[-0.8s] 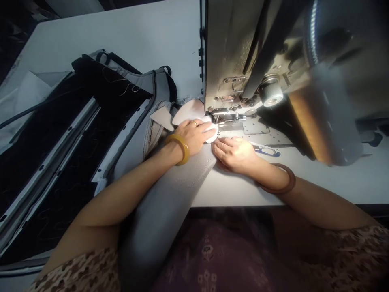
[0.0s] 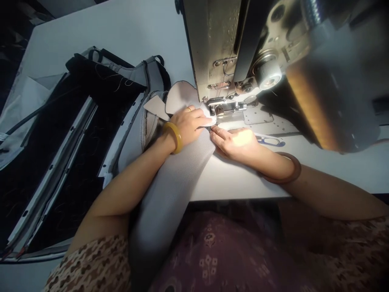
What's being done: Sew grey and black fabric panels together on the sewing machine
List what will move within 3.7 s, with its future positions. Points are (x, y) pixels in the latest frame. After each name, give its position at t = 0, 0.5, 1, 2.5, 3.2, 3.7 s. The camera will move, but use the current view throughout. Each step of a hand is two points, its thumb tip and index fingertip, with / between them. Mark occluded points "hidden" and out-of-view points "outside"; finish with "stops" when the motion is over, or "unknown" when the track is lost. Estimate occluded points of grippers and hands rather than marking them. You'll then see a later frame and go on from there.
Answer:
grey and black fabric seat cover: (170, 178) (171, 182) (176, 182) (170, 173) (165, 167) (151, 188)
left hand: (204, 123)/(210, 122) (204, 126)/(210, 126) (206, 122)/(209, 122) (209, 120)/(206, 124) (210, 120)/(207, 123) (166, 133)/(168, 125)
right hand: (216, 140)/(212, 136) (218, 138)/(214, 136) (220, 133)/(215, 132) (223, 129)/(221, 129) (220, 131)/(218, 126) (213, 131)/(205, 119)

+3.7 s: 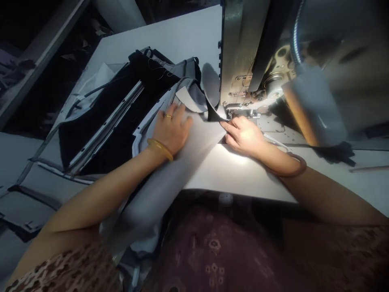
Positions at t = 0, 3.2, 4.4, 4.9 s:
grey and black fabric seat cover: (167, 170) (17, 124) (147, 177) (157, 176)
right hand: (227, 133)/(222, 122) outside/(198, 284) unknown

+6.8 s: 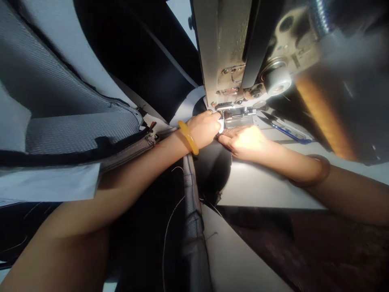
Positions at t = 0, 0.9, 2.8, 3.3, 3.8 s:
grey and black fabric seat cover: (161, 178) (165, 180) (172, 182) (169, 177) (154, 131)
left hand: (210, 128)/(212, 132) (210, 128)/(213, 131) (216, 131)/(213, 131) (212, 133)/(211, 135) (217, 148)/(213, 156)

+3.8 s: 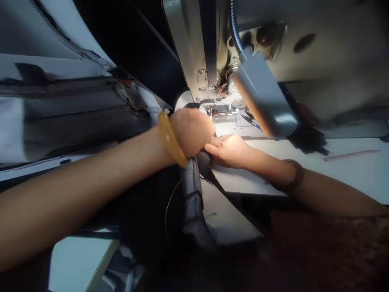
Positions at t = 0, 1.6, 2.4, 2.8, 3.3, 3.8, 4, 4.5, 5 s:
grey and black fabric seat cover: (143, 118) (141, 100) (148, 96) (108, 50) (123, 164) (129, 137) (133, 132) (133, 127) (132, 123)
left hand: (198, 137)/(195, 145) (192, 129)/(195, 138) (192, 122)/(192, 128) (183, 107)/(158, 94) (162, 261)/(175, 247) (194, 129)/(198, 119) (199, 132)/(204, 126) (194, 124)/(202, 121) (199, 124)/(201, 127)
right hand: (210, 155)/(209, 150) (210, 142)/(211, 147) (209, 134)/(210, 138) (201, 134)/(195, 126) (201, 141)/(192, 129) (217, 144)/(201, 141) (214, 148)/(200, 145) (206, 149)/(197, 143) (209, 143)/(199, 139)

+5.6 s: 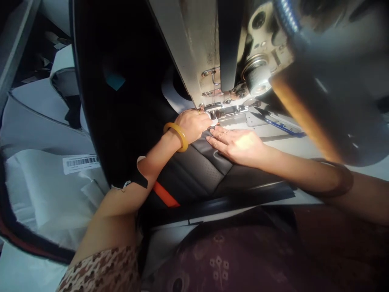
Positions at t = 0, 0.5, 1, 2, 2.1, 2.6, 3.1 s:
right hand: (218, 141)/(207, 137) (216, 140)/(207, 133) (221, 139)/(213, 140) (220, 138)/(214, 140) (220, 138)/(215, 139) (219, 138)/(216, 137) (222, 142)/(219, 144)

